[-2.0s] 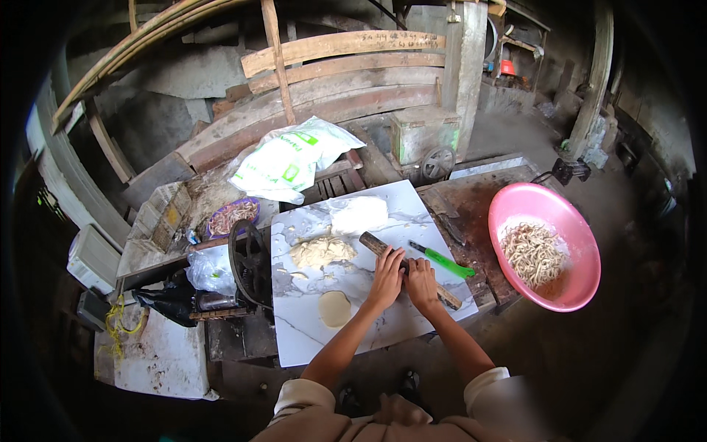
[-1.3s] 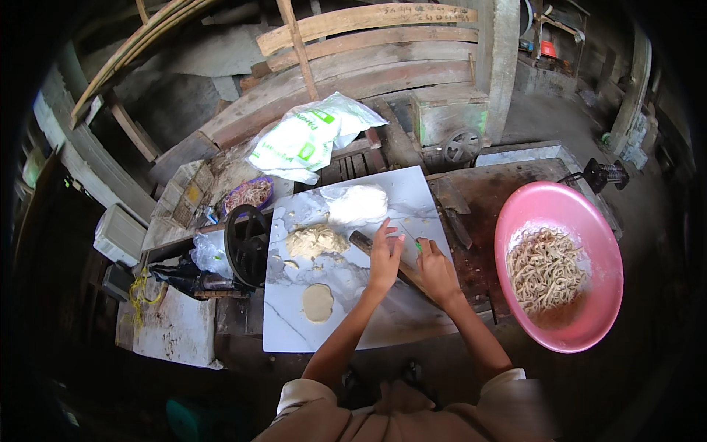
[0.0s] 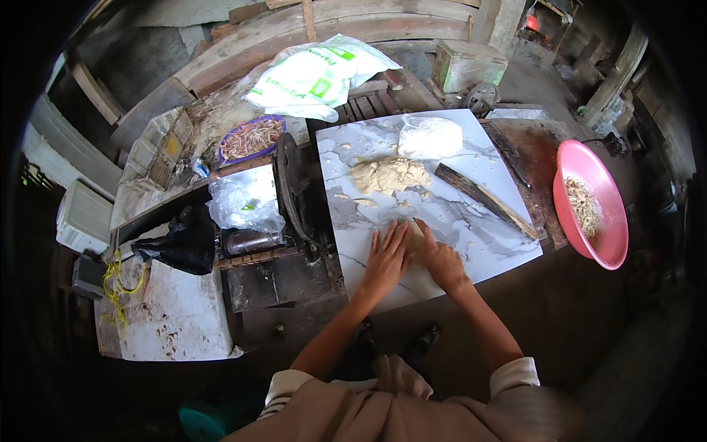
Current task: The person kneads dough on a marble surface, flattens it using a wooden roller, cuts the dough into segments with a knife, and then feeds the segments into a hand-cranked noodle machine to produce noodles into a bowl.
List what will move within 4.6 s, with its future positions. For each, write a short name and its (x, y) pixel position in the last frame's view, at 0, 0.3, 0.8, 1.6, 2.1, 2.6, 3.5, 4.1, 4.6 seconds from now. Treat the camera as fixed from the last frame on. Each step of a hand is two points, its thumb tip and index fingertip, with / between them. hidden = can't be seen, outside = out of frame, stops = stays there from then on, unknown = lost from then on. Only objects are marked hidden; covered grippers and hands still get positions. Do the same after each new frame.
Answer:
green-handled knife: hidden (461, 235) (445, 222) (475, 221) (459, 212) (456, 215) (447, 234) (440, 253) (454, 287)
left hand: (410, 255)/(407, 229) (402, 274)/(398, 246) (402, 275)/(396, 245) (403, 262)/(398, 237) (407, 225)/(399, 219) (389, 179)/(377, 174) (415, 235)/(415, 219) (417, 234)/(417, 220) (411, 238)/(415, 225)
right hand: (423, 252)/(422, 220) (432, 229)/(427, 219) (420, 230)/(414, 227) (455, 226)/(449, 222) (432, 213)/(439, 204) (407, 204)/(400, 179) (448, 244)/(447, 216) (439, 265)/(432, 229) (453, 303)/(450, 266)

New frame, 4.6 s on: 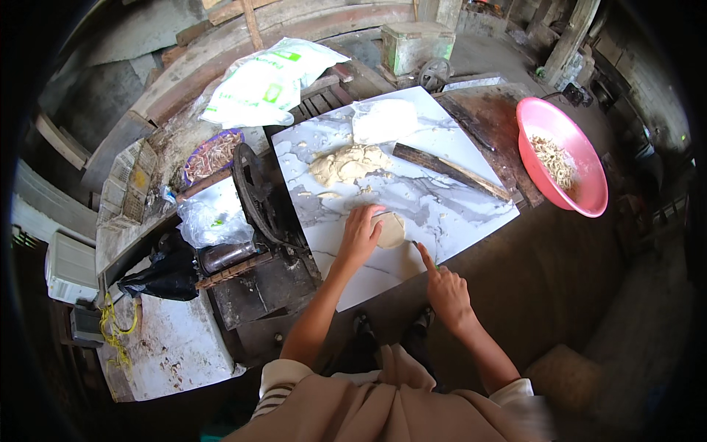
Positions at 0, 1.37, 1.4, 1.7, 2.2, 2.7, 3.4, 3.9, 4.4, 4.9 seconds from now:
green-handled knife: (433, 263) (393, 262) (396, 265) (425, 251) (425, 203) (426, 205) (426, 205) (419, 197) (427, 216) (420, 225)
thin dough trimming: hidden hidden hidden (378, 215) (366, 226) (377, 217) (359, 159) hidden hidden hidden
left hand: (382, 222)/(383, 208) (365, 249)/(365, 226) (365, 248)/(365, 226) (370, 245)/(361, 221) (370, 238)/(358, 227) (368, 231)/(358, 227) (358, 165)/(343, 157) (408, 249)/(395, 224) (423, 270)/(398, 247) unknown
right hand: (437, 280)/(426, 243) (399, 283)/(389, 244) (400, 286)/(391, 247) (428, 265)/(422, 233) (422, 204)/(411, 181) (403, 225)/(403, 220) (370, 162)/(376, 154) (421, 206)/(420, 191) (407, 222)/(409, 212) (398, 236)/(404, 225)

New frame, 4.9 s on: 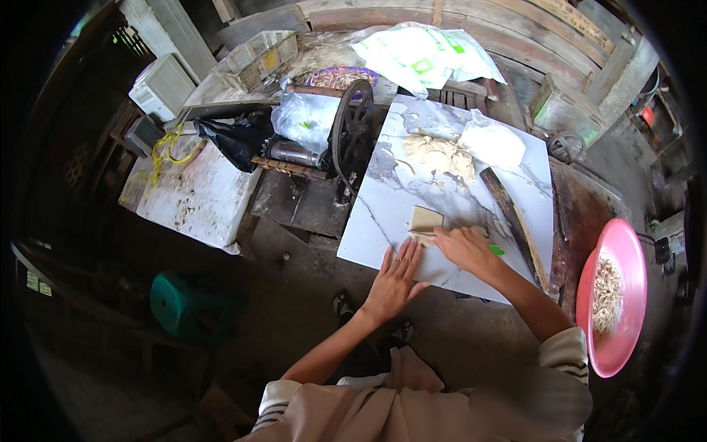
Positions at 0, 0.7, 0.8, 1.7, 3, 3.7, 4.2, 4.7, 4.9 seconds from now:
green-handled knife: (455, 241) (464, 243) (469, 244) (483, 220) stops
flat dough sheet: (426, 224) (426, 224) (426, 224) (426, 224) (423, 222) (461, 255) (556, 404) (614, 400) (632, 373)
thin dough trimming: (424, 241) (424, 241) (424, 241) (434, 213) (431, 176) hidden hidden hidden hidden
right hand: (433, 240)/(445, 236) (445, 248)/(455, 243) (451, 249)/(461, 246) (460, 214)/(471, 199) (433, 224)/(435, 210) (468, 250)/(470, 249) (564, 398)/(561, 395) (611, 405)/(621, 394) (633, 379)/(639, 367)

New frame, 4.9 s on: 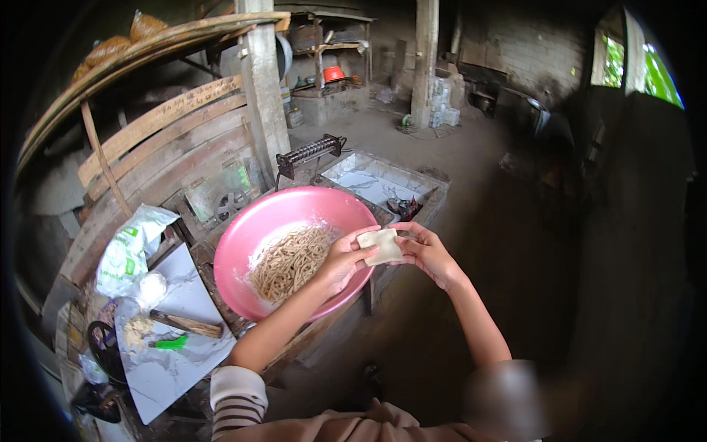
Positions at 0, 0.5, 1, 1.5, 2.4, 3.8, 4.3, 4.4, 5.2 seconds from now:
flat dough sheet: (380, 246) (328, 181) (298, 150) (297, 154) (299, 152) (306, 148) stops
noodle machine crank handle: hidden hidden (349, 145) (337, 164) (366, 150) (351, 178) (363, 157) (364, 148) (331, 150)
left hand: (377, 246)/(379, 227) (331, 177)/(324, 164) (299, 149)/(301, 146) (298, 154)/(300, 148) (296, 146)/(294, 142) (284, 188)/(289, 178) stops
right hand: (399, 240)/(393, 226) (341, 183)/(330, 162) (340, 126)/(332, 123) (343, 159)/(338, 158) (372, 143)/(379, 141) (364, 181)/(364, 180) (375, 153)/(377, 151) (372, 139)/(374, 139) (327, 127)/(327, 127)

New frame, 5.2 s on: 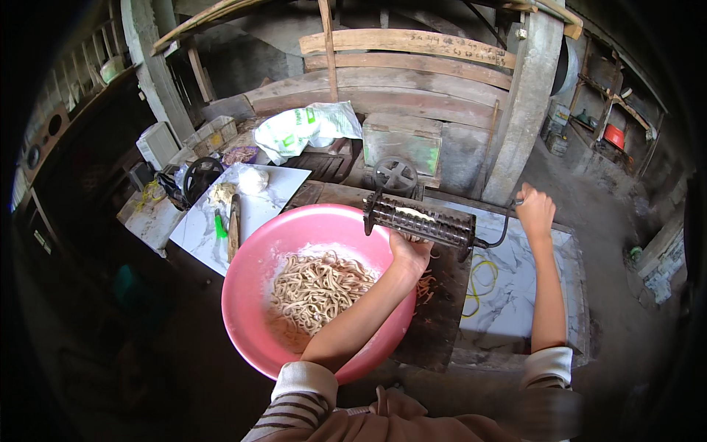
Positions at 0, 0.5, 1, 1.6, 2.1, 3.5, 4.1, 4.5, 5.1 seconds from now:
noodle machine crank handle: (506, 224) (485, 289) (528, 264) (520, 268) (520, 268) (520, 268) (520, 268) (520, 268) hidden
bunch of fresh noodles: (413, 236) (410, 243) (376, 262) (327, 247) (335, 254) hidden hidden hidden hidden
left hand: (399, 216)/(412, 207) (397, 223)/(407, 217) (367, 245)/(379, 249) (321, 228)/(337, 233) (327, 244)/(333, 241) (275, 256)/(274, 251) (224, 434)/(227, 438) (202, 410)/(205, 410) (192, 363)/(194, 364)
right hand: (523, 194)/(524, 193) (492, 313)/(497, 307) (560, 270)/(566, 272) (339, 269)/(331, 269) (345, 256)/(347, 246) (349, 260)/(355, 261) (460, 400)/(473, 400) (321, 379)/(322, 386) (278, 358)/(279, 364)

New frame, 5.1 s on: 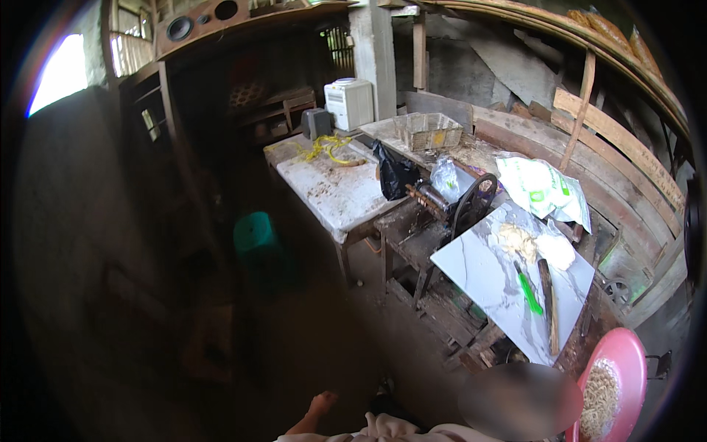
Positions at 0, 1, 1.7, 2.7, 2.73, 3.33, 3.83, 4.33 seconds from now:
lump of dough: hidden hidden (525, 254) (547, 255) (547, 255) (558, 265) (526, 255) (503, 244)
left hand: (336, 395)/(334, 394) (474, 234)/(477, 233) (519, 263)/(528, 243) (538, 254)/(539, 245) (537, 255)/(539, 246) (531, 257)/(537, 246) (502, 228)/(503, 224) (504, 216)/(516, 231)
right hand: (442, 420)/(440, 425) (520, 267)/(524, 263) (522, 260)/(531, 252) (545, 250)/(546, 255) (545, 251)/(546, 256) (557, 262)/(557, 262) (546, 250)/(533, 254) (515, 233)/(523, 230)

